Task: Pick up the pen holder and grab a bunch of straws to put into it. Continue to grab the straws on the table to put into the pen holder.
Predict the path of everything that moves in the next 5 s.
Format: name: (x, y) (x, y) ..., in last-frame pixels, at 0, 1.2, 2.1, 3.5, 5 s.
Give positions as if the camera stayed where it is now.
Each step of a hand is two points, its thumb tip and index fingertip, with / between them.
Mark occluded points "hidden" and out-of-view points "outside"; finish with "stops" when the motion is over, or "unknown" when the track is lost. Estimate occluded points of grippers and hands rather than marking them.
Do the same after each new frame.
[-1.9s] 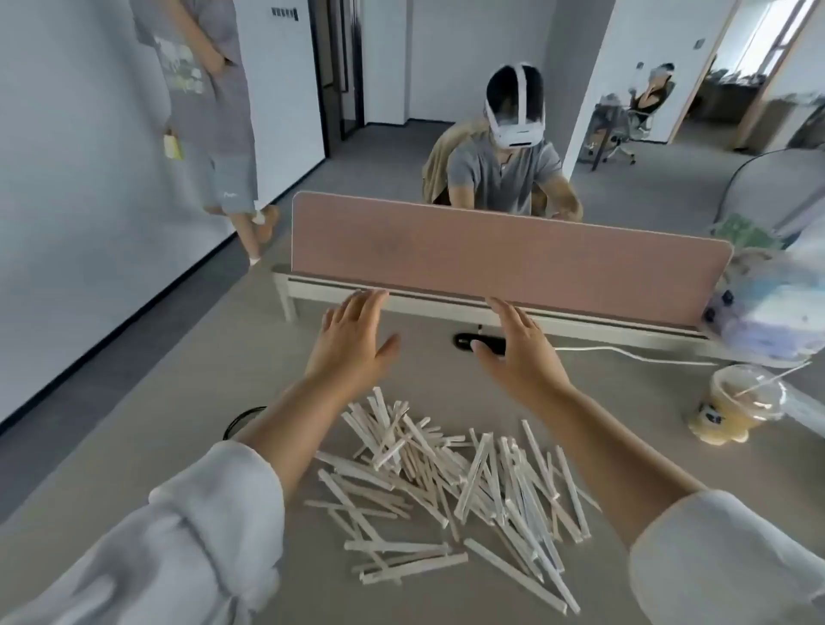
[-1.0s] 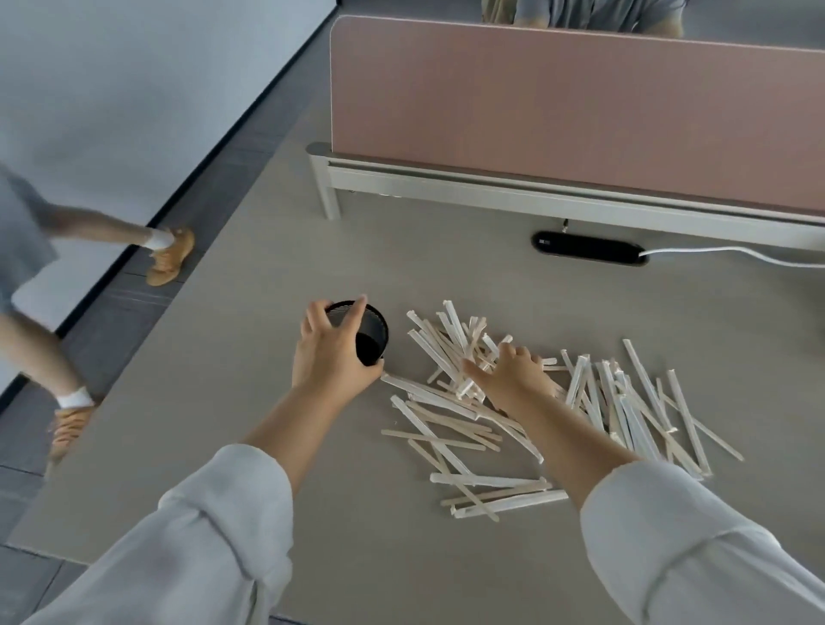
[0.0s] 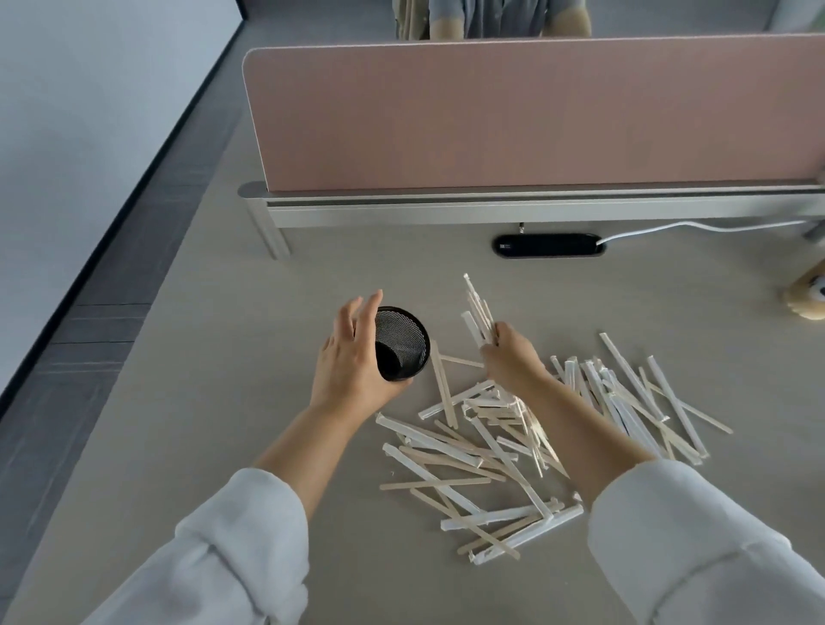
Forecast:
black mesh pen holder: (394, 344) (565, 371) (564, 376) (643, 381) (613, 420)
bunch of wrapped straws: (498, 345) (584, 302) (558, 343) (585, 352) (553, 380)
left hand: (411, 379)/(376, 291) (558, 404)/(526, 297) (565, 399)/(524, 304) (607, 398)/(556, 321) (587, 430)/(526, 358)
right hand: (491, 352)/(485, 346) (577, 270)/(569, 281) (675, 267)/(663, 264) (638, 409)/(675, 388) (658, 371)/(663, 379)

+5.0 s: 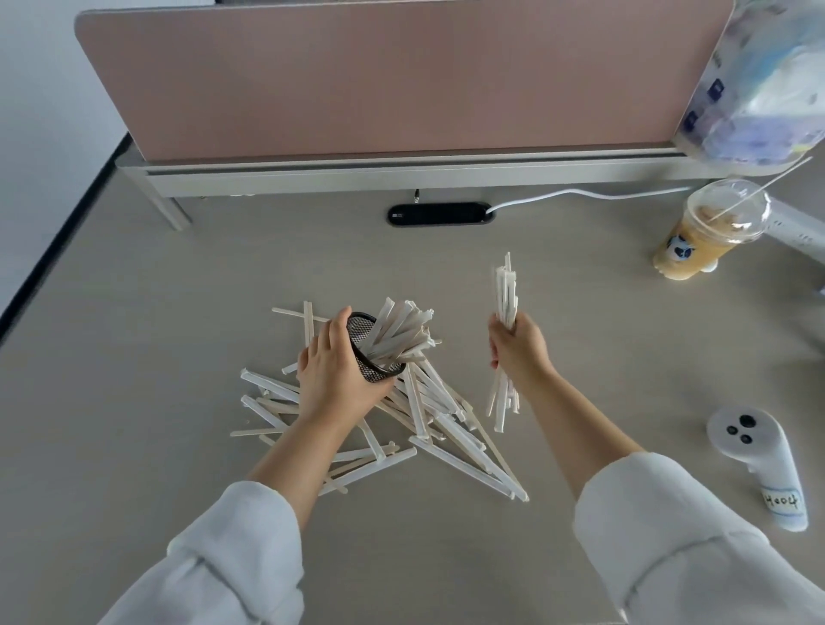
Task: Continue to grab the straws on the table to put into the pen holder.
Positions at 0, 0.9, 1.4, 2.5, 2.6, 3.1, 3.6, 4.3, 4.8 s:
black mesh pen holder: (369, 350) (437, 341) (421, 339) (379, 336) (372, 336) (387, 363) (362, 360) (337, 336) (331, 338)
bunch of wrapped straws: (505, 341) (488, 276) (456, 295) hidden hidden hidden hidden hidden hidden
bunch of wrapped straws: (445, 423) (445, 423) (445, 423) (445, 423) (445, 423) (454, 416) (458, 392) (437, 377) (408, 376)
left hand: (401, 373)/(347, 307) (464, 373)/(423, 296) (451, 370)/(404, 297) (411, 364)/(355, 288) (405, 361)/(343, 291) (420, 390)/(365, 317) (395, 386)/(339, 314) (369, 358)/(315, 294) (362, 358)/(310, 298)
right hand: (493, 324)/(494, 330) (455, 253)/(453, 281) (480, 243)/(451, 259) (469, 319)/(471, 314) (456, 425)/(479, 396) (485, 449)/(480, 432) (513, 441)/(508, 431) (394, 394)/(440, 338) (404, 385)/(414, 365)

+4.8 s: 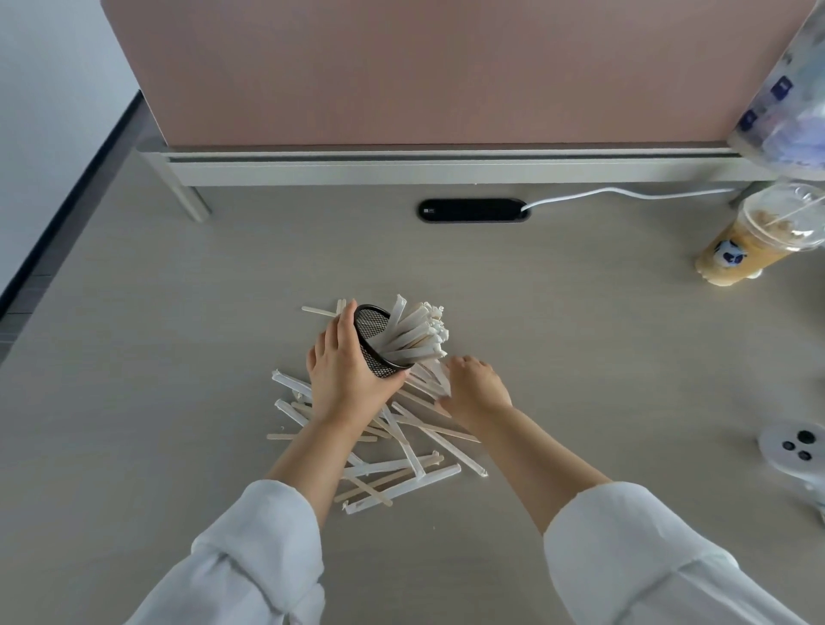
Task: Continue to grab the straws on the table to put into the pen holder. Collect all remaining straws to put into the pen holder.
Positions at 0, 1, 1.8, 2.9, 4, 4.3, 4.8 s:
black mesh pen holder: (376, 344) (404, 363) (439, 359) (358, 360) (244, 447) (248, 448) (238, 424)
bunch of wrapped straws: (445, 381) (608, 308) (502, 373) hidden hidden hidden hidden
bunch of wrapped straws: (363, 447) (363, 447) (363, 447) (363, 447) (346, 473) (356, 464) (333, 458)
left hand: (409, 366)/(354, 301) (433, 391)/(390, 313) (477, 391)/(440, 330) (398, 381)/(338, 322) (297, 448)/(198, 417) (300, 448)/(203, 417) (292, 425)/(192, 396)
right hand: (444, 392)/(453, 371) (594, 244)/(584, 279) (500, 269)/(479, 282) (433, 439)/(440, 424) (410, 444)/(397, 431) (415, 448)/(407, 432) (372, 411)/(387, 412)

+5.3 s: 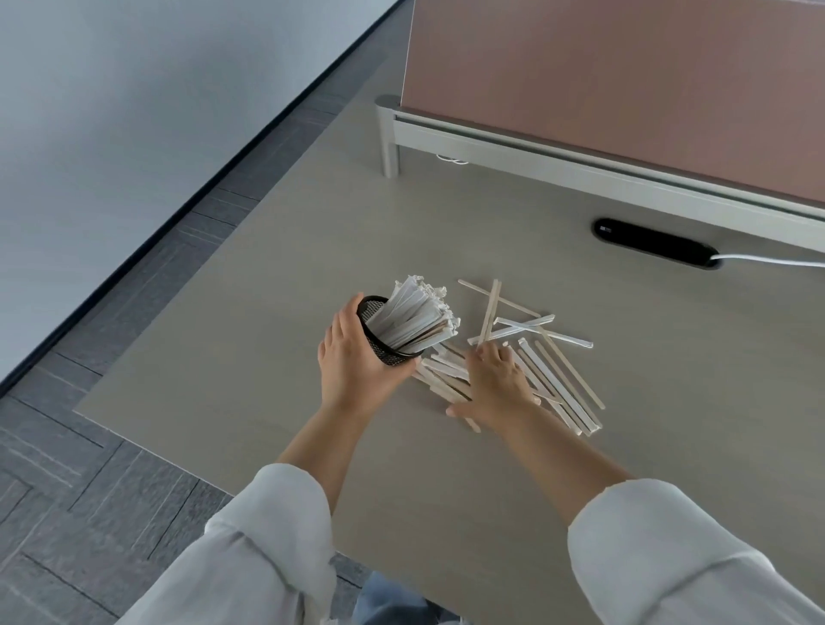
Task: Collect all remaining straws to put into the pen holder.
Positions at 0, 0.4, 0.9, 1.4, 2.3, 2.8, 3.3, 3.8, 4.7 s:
black mesh pen holder: (384, 334) (382, 326) (389, 319) (462, 311) (493, 306) (480, 282) (469, 271) (435, 265) (424, 252)
bunch of wrapped straws: (462, 384) (461, 377) (519, 326) (541, 223) (527, 264) hidden hidden hidden hidden
bunch of wrapped straws: (531, 350) (531, 350) (531, 350) (531, 350) (531, 350) (534, 358) (548, 350) (537, 326) (507, 304)
left hand: (421, 356)/(363, 296) (416, 348)/(364, 289) (420, 343)/(375, 283) (490, 346)/(468, 276) (516, 339)/(501, 273) (510, 310)/(472, 248) (502, 297)/(462, 238) (467, 286)/(424, 234) (453, 274)/(412, 221)
right hand: (447, 412)/(469, 357) (480, 404)/(477, 380) (524, 323)/(521, 324) (541, 235)/(525, 260) (551, 255)/(562, 241) (548, 382)/(552, 370) (558, 353)/(555, 342) (554, 320)/(542, 310) (514, 301)/(505, 291)

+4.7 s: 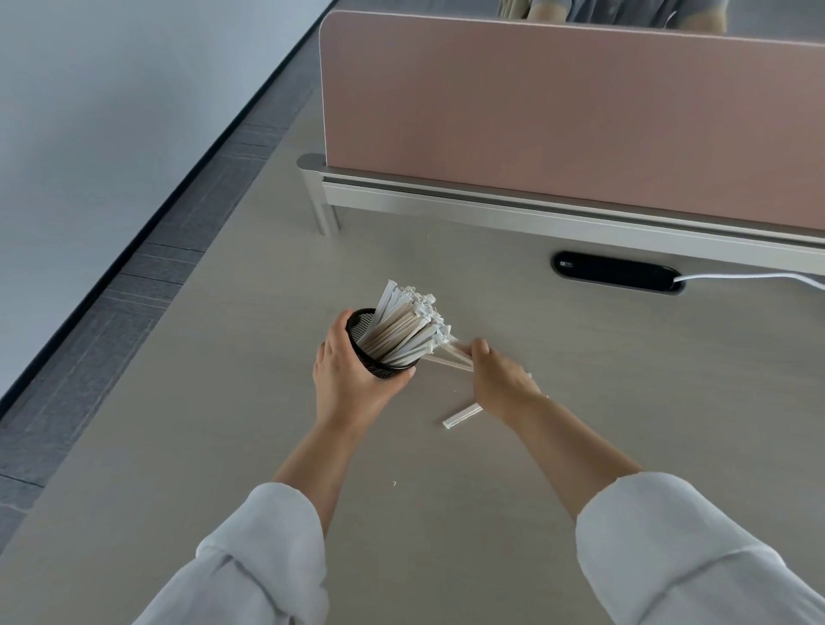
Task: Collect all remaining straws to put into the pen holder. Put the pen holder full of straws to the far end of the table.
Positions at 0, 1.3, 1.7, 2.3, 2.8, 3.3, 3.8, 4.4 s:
black mesh pen holder: (378, 345) (379, 376) (398, 388) (484, 403) (484, 391) (459, 371) (367, 298) (332, 251)
bunch of wrapped straws: (480, 374) (511, 417) (581, 403) (710, 539) (673, 529) hidden hidden hidden
left hand: (415, 367)/(358, 311) (421, 396)/(360, 340) (439, 410)/(380, 351) (527, 449)/(484, 358) (529, 436)/(482, 347) (477, 397)/(429, 320) (349, 311)/(350, 280) (312, 263)/(325, 232)
right hand: (488, 372)/(476, 359) (476, 422)/(484, 404) (535, 354)/(542, 364) (506, 368)/(492, 345) (531, 322)/(562, 272) (468, 408)/(471, 339) (373, 313)/(387, 263) (335, 263)/(357, 230)

